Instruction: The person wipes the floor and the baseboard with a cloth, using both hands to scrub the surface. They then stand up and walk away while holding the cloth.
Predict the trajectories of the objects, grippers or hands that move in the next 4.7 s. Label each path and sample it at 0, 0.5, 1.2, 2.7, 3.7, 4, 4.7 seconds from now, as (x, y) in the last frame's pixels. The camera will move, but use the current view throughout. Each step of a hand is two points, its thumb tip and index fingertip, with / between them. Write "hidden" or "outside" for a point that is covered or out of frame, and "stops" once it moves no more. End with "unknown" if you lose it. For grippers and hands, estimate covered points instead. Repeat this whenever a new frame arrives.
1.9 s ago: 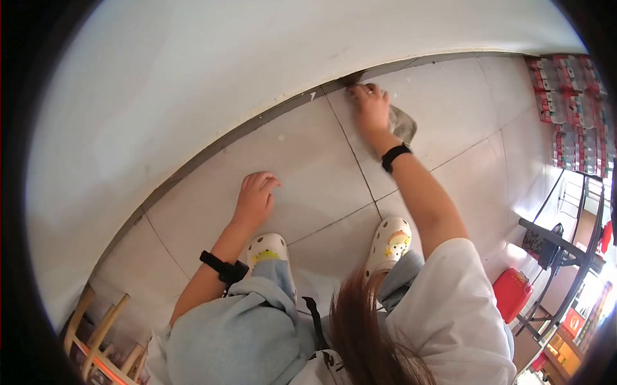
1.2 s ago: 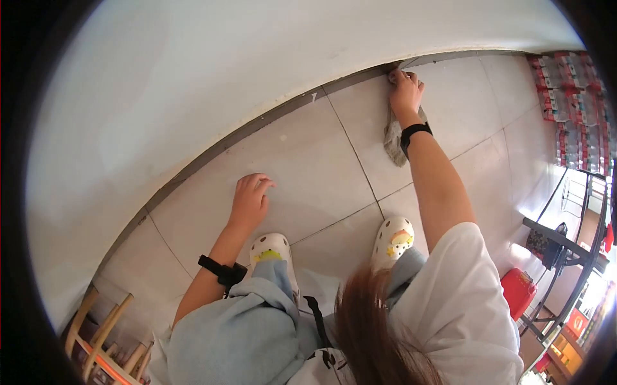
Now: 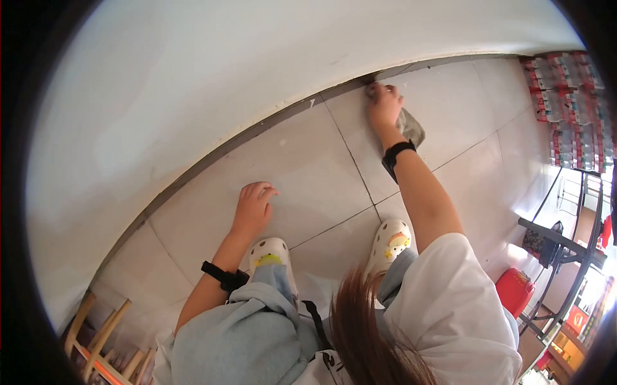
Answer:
gray cleaning cloth: (406, 124) (408, 124) (361, 139) (406, 111) (406, 115) (404, 116) (377, 129)
right hand: (376, 99)/(371, 88) (383, 90)/(392, 81) (319, 124)/(319, 107) (421, 77)/(425, 69) (419, 76)/(420, 70) (369, 97)/(368, 83) (330, 113)/(336, 101)

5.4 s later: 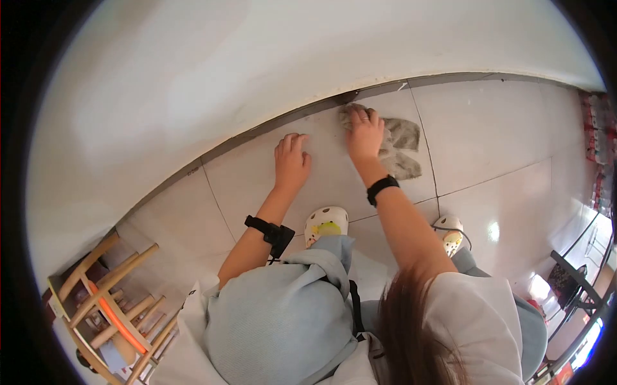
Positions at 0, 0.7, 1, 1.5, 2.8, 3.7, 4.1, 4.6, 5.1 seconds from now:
gray cleaning cloth: (391, 141) (392, 141) (328, 136) (372, 133) (353, 132) (349, 133) (344, 137) (332, 140) (344, 134)
left hand: (303, 155)/(305, 137) (339, 140)/(343, 111) (275, 153)/(272, 133) (330, 139)/(319, 112) (306, 146)/(299, 123) (306, 156)/(291, 123) (297, 157)/(288, 129) (306, 160)/(305, 136) (304, 150)/(303, 122)
right hand: (346, 130)/(352, 110) (350, 125)/(349, 113) (280, 149)/(279, 139) (331, 129)/(326, 116) (314, 134)/(307, 122) (311, 137)/(300, 123) (304, 139)/(294, 123) (324, 156)/(328, 126) (311, 152)/(308, 124)

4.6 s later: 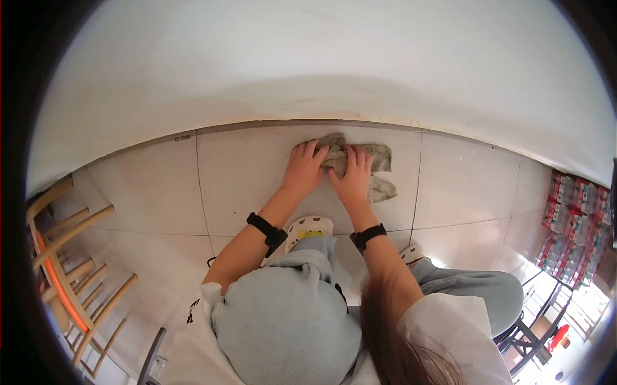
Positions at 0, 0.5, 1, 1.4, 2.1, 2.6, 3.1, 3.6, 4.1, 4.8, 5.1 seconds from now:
gray cleaning cloth: (347, 159) (357, 156) (358, 161) (361, 160) (358, 163) (359, 164) (394, 166) (383, 162) (391, 163) (371, 147) (370, 144)
left hand: (317, 169)/(324, 147) (315, 158)/(324, 132) (328, 167)/(332, 138) (325, 162)/(328, 133) (327, 168)/(329, 137) (324, 161)/(328, 131) (382, 162)/(392, 137) (357, 165)/(363, 135) (366, 164)/(375, 135) (352, 169)/(364, 143) (350, 161)/(357, 135)
right hand: (334, 170)/(348, 145) (320, 162)/(327, 135) (336, 172)/(349, 144) (332, 167)/(341, 141) (333, 175)/(346, 149) (333, 177)/(346, 150) (377, 184)/(394, 165) (384, 173)/(395, 157) (394, 170)/(407, 156) (371, 152)/(384, 135) (376, 144)/(392, 132)

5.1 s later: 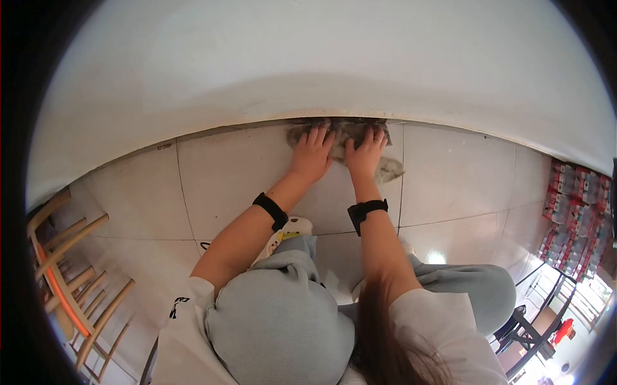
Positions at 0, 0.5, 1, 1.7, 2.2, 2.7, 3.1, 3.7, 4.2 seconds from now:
gray cleaning cloth: (346, 140) (312, 139) (352, 139) (329, 141) (356, 137) (329, 141) (338, 141) (331, 140) (346, 140)
left hand: (327, 159)/(332, 131) (305, 154)/(312, 131) (348, 148)/(355, 131) (325, 152)/(328, 135) (345, 153)/(354, 138) (330, 155)/(334, 137) (332, 154)/(338, 133) (330, 150)/(335, 132) (343, 151)/(349, 132)
right hand: (353, 139)/(370, 126) (311, 144)/(318, 128) (354, 138)/(361, 126) (333, 146)/(335, 129) (355, 142)/(365, 127) (340, 142)/(341, 125) (343, 139)/(349, 127) (339, 142)/(342, 127) (347, 141)/(358, 127)

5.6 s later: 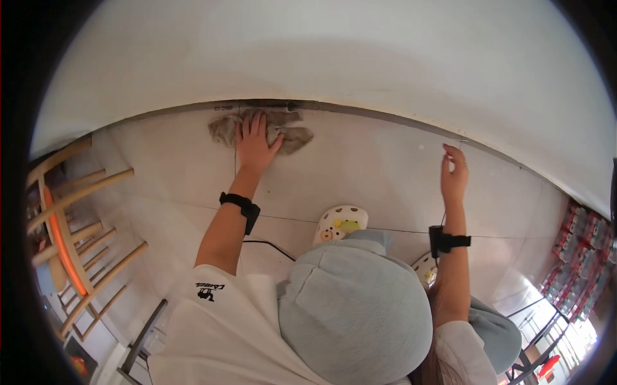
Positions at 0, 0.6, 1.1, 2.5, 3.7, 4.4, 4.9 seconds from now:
gray cleaning cloth: (266, 132) (364, 142) (303, 148) (242, 173) (355, 208) (367, 215) (406, 246)
left hand: (283, 135)/(263, 114) (381, 163)/(384, 144) (301, 169)/(305, 155) (236, 174)/(240, 157) (273, 175)/(287, 164) (265, 172)/(277, 164) (262, 177)/(274, 170)
right hand: (446, 157)/(445, 146) (519, 199)/(517, 197) (487, 267)/(487, 264) (459, 263)/(461, 262) (334, 202)/(337, 193) (352, 205)/(357, 194) (401, 235)/(407, 232)

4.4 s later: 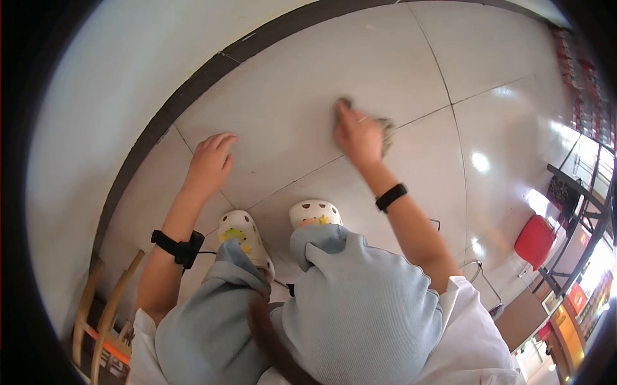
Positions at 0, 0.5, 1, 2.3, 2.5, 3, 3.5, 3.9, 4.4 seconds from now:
gray cleaning cloth: (366, 125) (431, 135) (434, 144) (445, 142) (438, 143) (455, 131) (463, 124) (466, 125) (455, 96)
left hand: (229, 157)/(235, 140) (230, 164)/(237, 148) (250, 169)/(261, 153) (247, 169)/(261, 148) (247, 168)/(261, 147) (248, 169)/(261, 148) (252, 163)/(263, 146) (326, 134)/(348, 113) (318, 139)/(342, 117)
right hand: (343, 126)/(340, 110) (418, 126)/(422, 120) (431, 131)/(433, 126) (445, 126)/(446, 123) (427, 131)/(428, 125) (451, 112)/(454, 106) (454, 115)/(455, 107) (456, 115)/(457, 107) (446, 82)/(446, 72)

